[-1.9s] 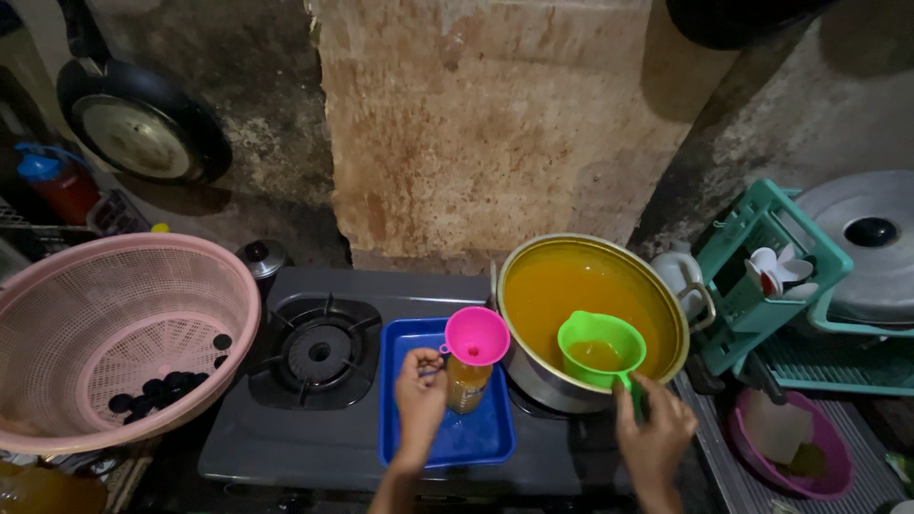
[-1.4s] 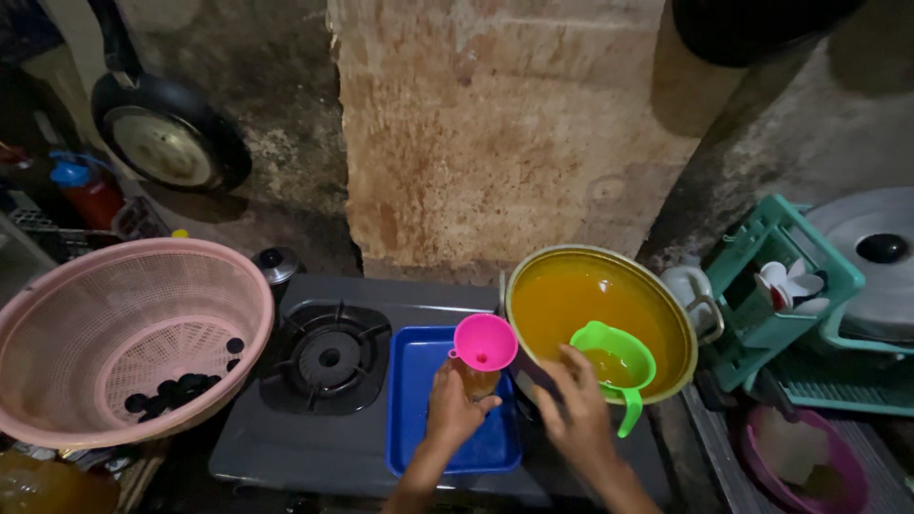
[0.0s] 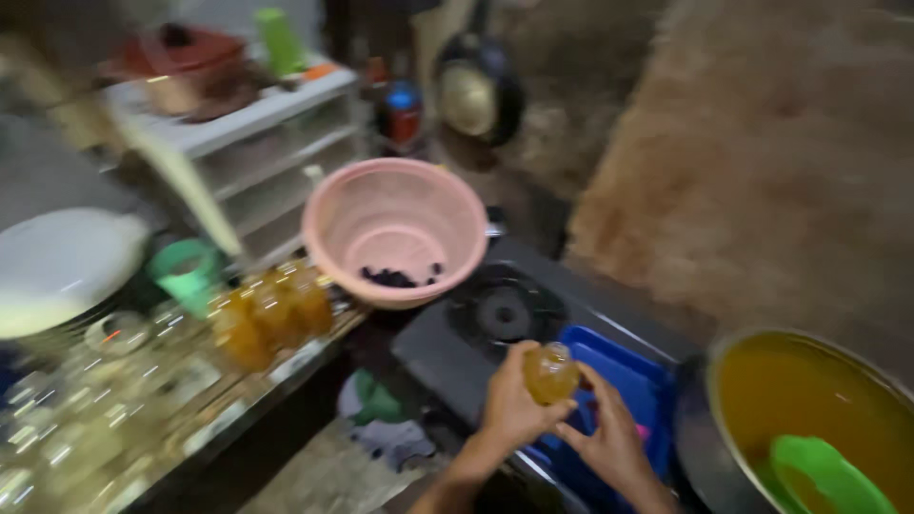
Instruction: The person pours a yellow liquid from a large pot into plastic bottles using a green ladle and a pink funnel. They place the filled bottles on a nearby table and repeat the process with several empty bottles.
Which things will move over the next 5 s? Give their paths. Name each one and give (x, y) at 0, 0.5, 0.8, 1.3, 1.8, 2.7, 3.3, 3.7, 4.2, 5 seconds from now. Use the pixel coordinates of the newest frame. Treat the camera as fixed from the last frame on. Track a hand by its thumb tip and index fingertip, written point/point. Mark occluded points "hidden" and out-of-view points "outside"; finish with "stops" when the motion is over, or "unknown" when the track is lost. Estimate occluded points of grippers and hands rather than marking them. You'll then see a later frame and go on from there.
clear plastic bottle: (550, 374) (356, 372) (234, 374) (103, 372) (83, 344) (119, 298) (169, 310) (156, 310) (58, 269) hidden
clear plastic bottle: hidden hidden hidden hidden (138, 325) (97, 239) (104, 223) (110, 231) (148, 271) (442, 327)
left hand: (571, 404)/(537, 348) (384, 391)/(345, 347) (270, 390)/(229, 353) (150, 379)/(109, 350) (132, 356)/(82, 334) (161, 309)/(126, 290) (192, 319)/(167, 308) (186, 315)/(157, 307) (193, 309)/(152, 262) (455, 359)/(450, 299)
right hand: (554, 424)/(582, 365) (369, 393)/(380, 342) (262, 389)/(261, 347) (190, 371)/(166, 337) (146, 330)/(127, 313) (110, 238)/(109, 219) (120, 225)/(116, 205) (122, 229)/(122, 210) (117, 254)/(128, 231) (530, 346)/(550, 330)

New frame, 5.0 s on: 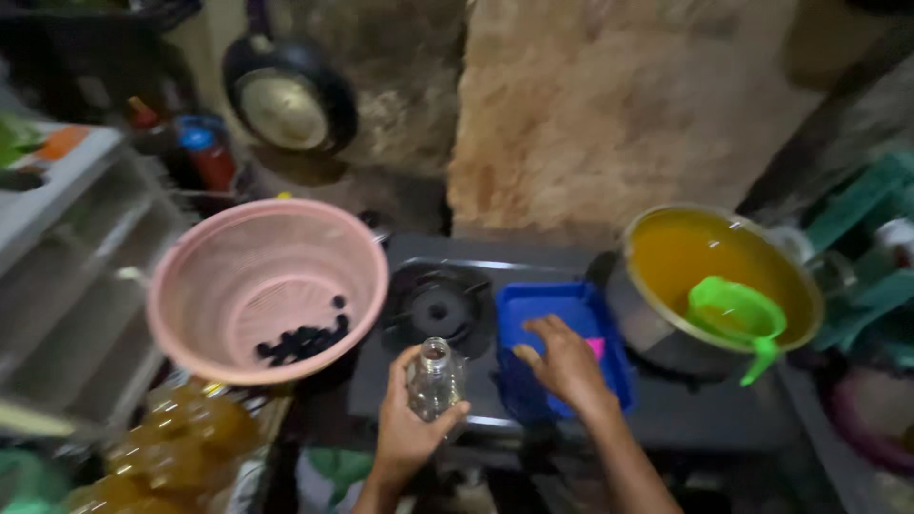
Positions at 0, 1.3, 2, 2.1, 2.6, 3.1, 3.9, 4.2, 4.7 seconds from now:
green plastic ladle: (737, 314) (737, 314) (724, 300) (720, 303) (733, 295) (725, 266) (707, 264) stops
pink funnel: (594, 347) (603, 271) (603, 289) (606, 290) (610, 283) stops
clear plastic bottle: (434, 383) (597, 310) (598, 319) (600, 319) (600, 314) (604, 324) (601, 335) stops
left hand: (466, 407)/(426, 350) (620, 325)/(581, 279) (627, 314)/(595, 283) (627, 312)/(601, 285) (615, 308)/(605, 289) stops
right hand: (516, 348)/(524, 323) (669, 293)/(671, 265) (748, 347)/(753, 319) (750, 348)/(755, 324) (793, 307)/(793, 291) (808, 266)/(805, 247) (785, 251)/(764, 236) (781, 246)/(761, 234) (775, 245)/(757, 236)

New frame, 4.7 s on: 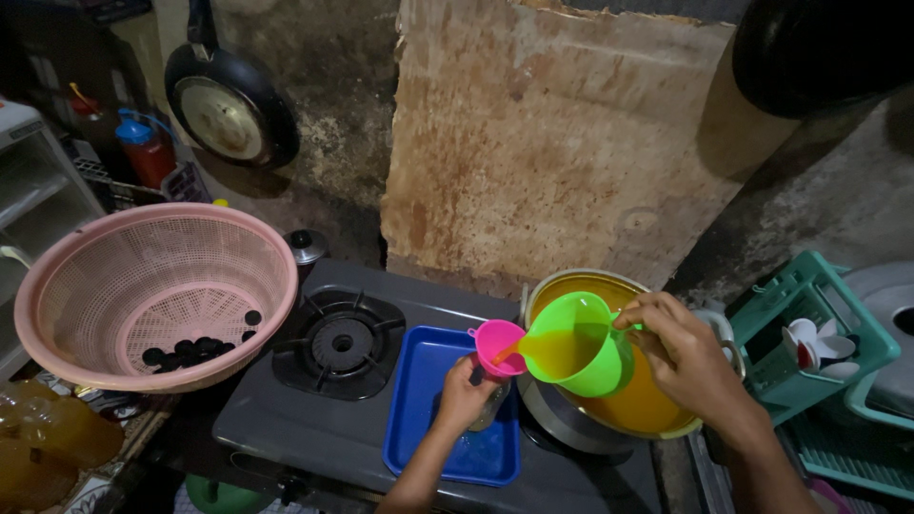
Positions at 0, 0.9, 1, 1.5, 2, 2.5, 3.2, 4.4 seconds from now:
green plastic ladle: (577, 343) (573, 339) (572, 338) (569, 334) (560, 333) (549, 330) (580, 325) (588, 352)
right hand: (639, 337)/(620, 325) (621, 335)/(607, 324) (621, 333)/(607, 321) (612, 328)/(599, 322) (609, 334)/(587, 327) (604, 336)/(575, 326) (627, 312)/(624, 288) (636, 364)/(626, 350)

